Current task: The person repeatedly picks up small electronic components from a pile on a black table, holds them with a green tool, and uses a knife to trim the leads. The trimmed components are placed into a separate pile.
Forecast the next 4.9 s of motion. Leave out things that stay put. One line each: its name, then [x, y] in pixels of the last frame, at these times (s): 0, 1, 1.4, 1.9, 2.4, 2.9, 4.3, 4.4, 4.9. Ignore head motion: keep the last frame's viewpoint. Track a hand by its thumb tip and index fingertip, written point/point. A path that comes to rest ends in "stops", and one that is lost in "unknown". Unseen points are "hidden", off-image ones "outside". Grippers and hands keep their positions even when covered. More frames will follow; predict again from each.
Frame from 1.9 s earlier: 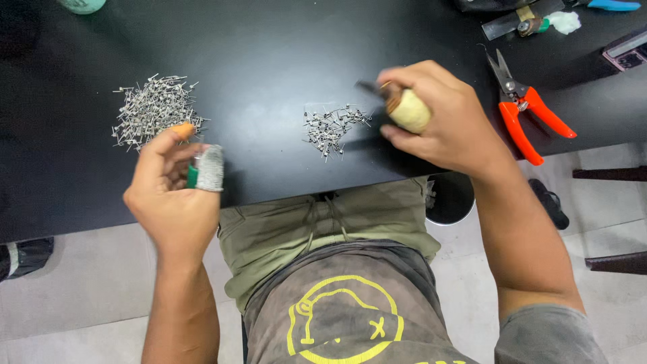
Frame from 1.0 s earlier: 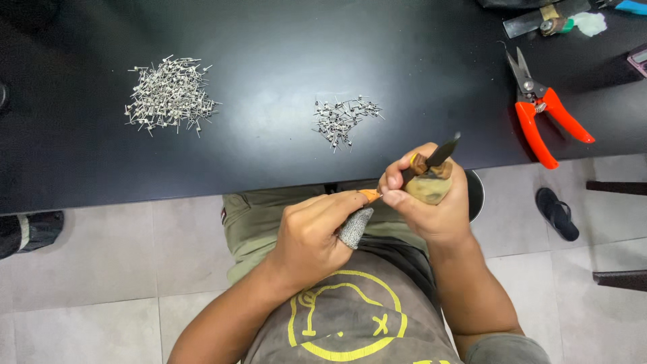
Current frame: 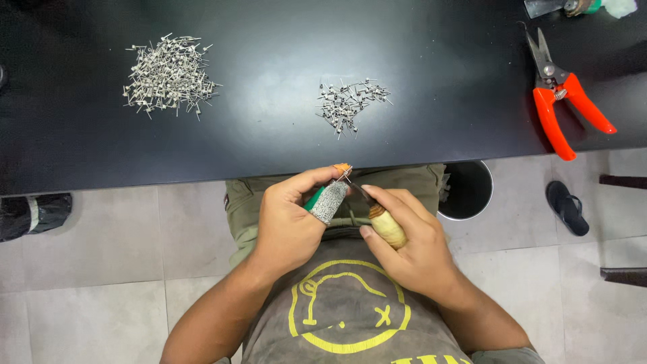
knife with a taped wooden handle: [381, 218] [380, 221] [379, 221] [378, 221] [439, 97] [414, 115] [415, 117] [397, 119] [444, 163]
green-handled pin tool: [316, 198] [315, 198] [314, 198] [319, 198] [195, 144] [201, 140] [285, 168] [290, 171] hidden
left hand: [343, 194]/[345, 172] [330, 191]/[342, 176] [338, 187]/[344, 171] [344, 195]/[351, 173] [229, 132]/[232, 107] [221, 130]/[216, 94] [309, 154]/[306, 135] [310, 157]/[306, 135] [357, 190]/[371, 183]
right hand: [364, 227]/[366, 188] [367, 226]/[366, 189] [366, 227]/[364, 191] [366, 233]/[364, 194] [418, 111]/[429, 76] [408, 127]/[386, 110] [401, 120]/[399, 103] [392, 124]/[390, 109] [392, 174]/[414, 146]

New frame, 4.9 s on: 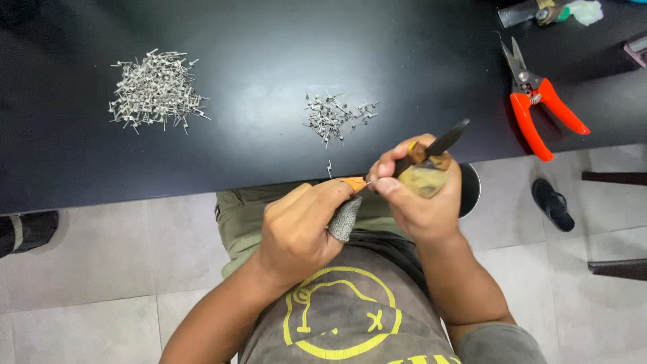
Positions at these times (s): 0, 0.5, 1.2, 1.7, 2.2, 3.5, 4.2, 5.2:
knife with a taped wooden handle: [429, 167] [397, 192] [372, 224] [370, 224] [373, 226] [379, 223] [375, 229] [403, 267]
small metal component with leads: [369, 183] [358, 197] [340, 185] [336, 187] [341, 186] [334, 184] [331, 196] [334, 295]
left hand: [346, 196]/[359, 189] [341, 213]/[356, 195] [338, 203]/[343, 181] [324, 193]/[335, 180] [332, 201]/[339, 183] [325, 207]/[335, 179] [333, 209]/[324, 183] [322, 314]/[322, 311]
right hand: [380, 179]/[400, 151] [365, 200]/[380, 181] [359, 235]/[357, 196] [357, 231]/[357, 194] [359, 232]/[357, 198] [366, 235]/[361, 196] [365, 238]/[354, 203] [391, 268]/[372, 265]

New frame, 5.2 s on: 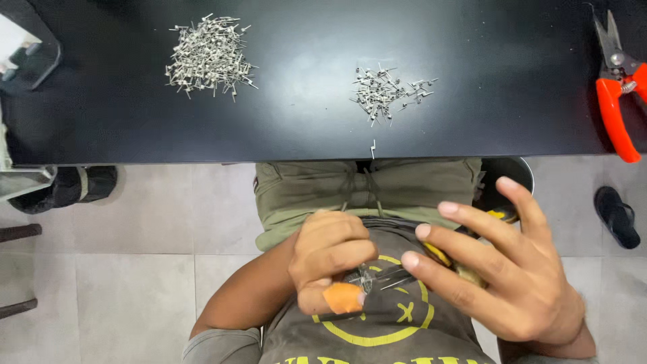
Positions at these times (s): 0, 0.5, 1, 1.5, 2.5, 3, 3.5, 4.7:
knife with a taped wooden handle: [445, 261] [441, 259] [389, 149] [496, 106] [411, 212] [416, 219] [408, 212] [411, 213]
green-handled pin tool: hidden hidden [188, 115] [315, 180] [341, 188] [334, 180] [345, 188] [339, 185]
small metal component with leads: [373, 148] [373, 148] [373, 154] [374, 157] [376, 165] [365, 155] [379, 167] [375, 166]
left hand: [353, 296]/[353, 293] [355, 287]/[355, 280] [216, 83]/[191, 79] [332, 169]/[335, 143] [370, 181]/[375, 162] [365, 175]/[369, 152] [373, 185]/[379, 166] [364, 182]/[374, 158]
right hand: [432, 260]/[411, 254] [428, 261]/[405, 250] [387, 161]/[384, 142] [417, 129]/[443, 101] [393, 221]/[399, 176] [396, 227]/[399, 185] stops

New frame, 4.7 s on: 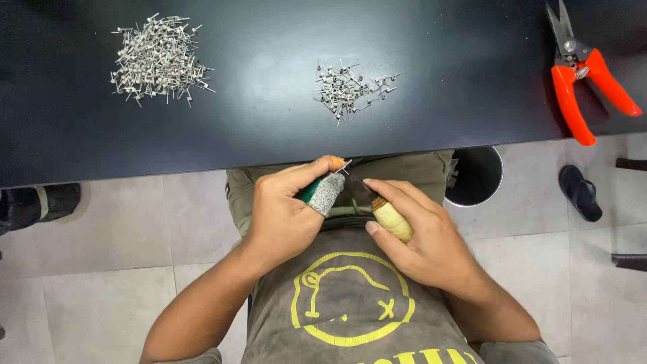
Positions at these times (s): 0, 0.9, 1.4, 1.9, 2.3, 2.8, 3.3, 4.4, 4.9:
knife with a taped wooden handle: [385, 211] [387, 210] [389, 215] [395, 217] [385, 218] [378, 219] [380, 219] [378, 222] [418, 234]
green-handled pin tool: [310, 189] [322, 191] [327, 211] [317, 211] [330, 181] [313, 194] [316, 197] hidden hidden
small metal component with leads: [345, 167] [349, 168] [349, 174] [340, 184] [342, 174] [347, 177] [350, 180] [338, 186] [338, 226]
left hand: [336, 184]/[343, 159] [332, 181]/[340, 175] [341, 176]/[349, 177] [317, 196]/[348, 169] [338, 190]/[345, 171] [337, 193]/[350, 177] [339, 194]/[352, 179] [339, 188]/[339, 188] [332, 257]/[336, 241]
right hand: [371, 223]/[367, 182] [371, 222]/[369, 180] [374, 228]/[369, 189] [383, 228]/[379, 185] [371, 229]/[367, 187] [365, 229]/[363, 191] [368, 231]/[364, 190] [366, 234]/[359, 195] [404, 228]/[383, 213]

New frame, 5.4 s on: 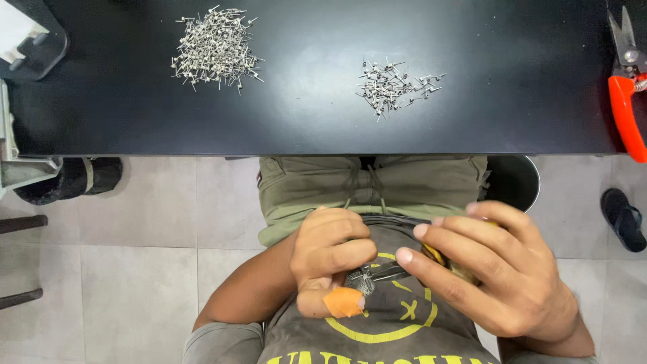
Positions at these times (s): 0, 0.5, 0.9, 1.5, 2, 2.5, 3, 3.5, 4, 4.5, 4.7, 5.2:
knife with a taped wooden handle: [435, 259] [502, 80] [457, 65] [495, 178] [418, 201] [415, 209] [412, 208] [414, 211] [411, 211] [428, 236] [440, 228] [436, 226]
green-handled pin tool: hidden [208, 113] [243, 115] [302, 152] [346, 179] [351, 182] [342, 183] [346, 176] stops
small metal component with leads: hidden hidden hidden [429, 184] [380, 158] [385, 163] [382, 163] [388, 162] [388, 165] [384, 169] stops
left hand: [359, 296]/[370, 255] [232, 76]/[207, 61] [260, 90]/[235, 50] [390, 192]/[414, 183] [372, 175]/[379, 156] [378, 179]/[386, 158] [369, 179]/[386, 164] [374, 166]/[386, 154] [370, 175]/[383, 153] [363, 179]/[385, 165] [371, 181]/[388, 168] [379, 181]/[386, 169]
right hand: [431, 260]/[406, 254] [468, 97]/[507, 31] [442, 90]/[442, 68] [434, 183]/[459, 162] [401, 210]/[413, 158] [399, 215]/[402, 175] [397, 214]/[400, 174] [397, 216]/[401, 176] [396, 220]/[400, 177] [408, 246]/[401, 202] [421, 241]/[418, 195] [416, 240]/[414, 194]

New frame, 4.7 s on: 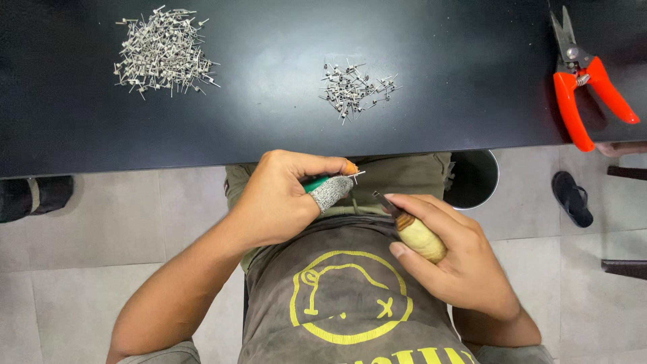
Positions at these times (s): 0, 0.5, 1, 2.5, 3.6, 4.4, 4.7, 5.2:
knife with a taped wooden handle: [411, 230] [407, 228] [468, 173] [406, 47] [420, 186] [386, 212] stops
green-handled pin tool: [318, 183] [316, 183] [305, 177] [296, 185] hidden [320, 189] hidden hidden
small metal component with leads: hidden hidden hidden [377, 62] [380, 172] [356, 167] [356, 161] [354, 167]
left hand: [341, 188]/[357, 174] [349, 187]/[355, 174] [332, 182]/[341, 173] [318, 182]/[331, 152] [359, 191]/[377, 180] [350, 184]/[356, 164] [325, 171]/[345, 156] [332, 174]/[352, 160]
right hand: [394, 244]/[388, 199] [389, 243]/[384, 198] [439, 187]/[454, 137] [391, 60]/[401, 45] [385, 196]/[412, 162] [370, 219]/[373, 179] stops

